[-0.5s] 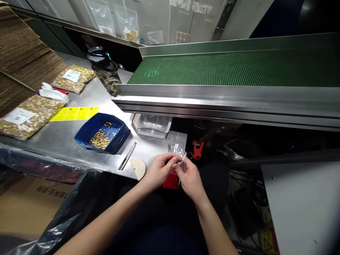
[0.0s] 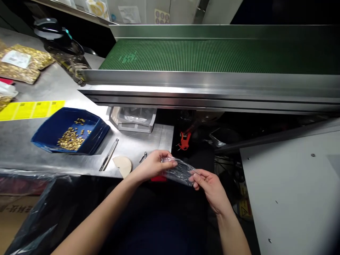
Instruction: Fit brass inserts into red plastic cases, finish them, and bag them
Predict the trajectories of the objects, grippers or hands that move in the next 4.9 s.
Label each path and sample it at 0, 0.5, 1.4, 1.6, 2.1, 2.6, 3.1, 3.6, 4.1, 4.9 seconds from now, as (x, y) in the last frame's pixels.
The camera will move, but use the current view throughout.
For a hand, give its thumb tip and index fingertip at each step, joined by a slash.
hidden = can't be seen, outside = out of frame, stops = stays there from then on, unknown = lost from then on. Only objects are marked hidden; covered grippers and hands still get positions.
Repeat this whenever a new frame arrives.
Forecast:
clear plastic bag: (181, 171) (194, 171) (132, 215) (136, 224) (145, 211) (166, 188) (173, 175) (167, 180) (164, 184) (166, 182)
red plastic case: (158, 176) (158, 176) (158, 176) (158, 176) (171, 169) (170, 198) (175, 179) (170, 183) (165, 185) (165, 178)
left hand: (181, 164)/(177, 167) (186, 182)/(181, 177) (124, 224)/(112, 235) (121, 223)/(115, 242) (133, 210)/(126, 235) (158, 200)/(151, 212) (174, 198)/(175, 207) (168, 200)/(170, 206) (157, 179)/(155, 180) (153, 180)/(162, 176)
right hand: (191, 174)/(187, 172) (185, 174)/(187, 182) (141, 216)/(148, 205) (161, 186)/(159, 190) (176, 179)/(175, 176) (174, 213)/(175, 218) (176, 190)/(176, 194) (170, 190)/(170, 196) (178, 201)/(170, 201) (181, 177)/(176, 175)

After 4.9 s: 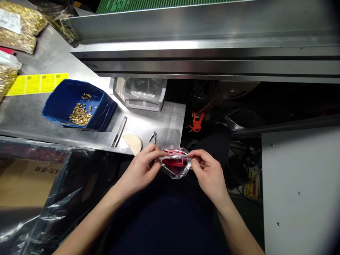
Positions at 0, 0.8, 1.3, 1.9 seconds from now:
clear plastic bag: (175, 163) (170, 187) (176, 200) (172, 202)
red plastic case: (175, 160) (168, 189) (175, 203) (172, 203)
left hand: (162, 160)/(171, 157) (181, 175)/(185, 175) (183, 199)/(190, 184) (184, 186)/(186, 183)
right hand: (192, 159)/(186, 157) (191, 178)/(186, 179) (188, 177)/(187, 176) (186, 185)/(183, 187)

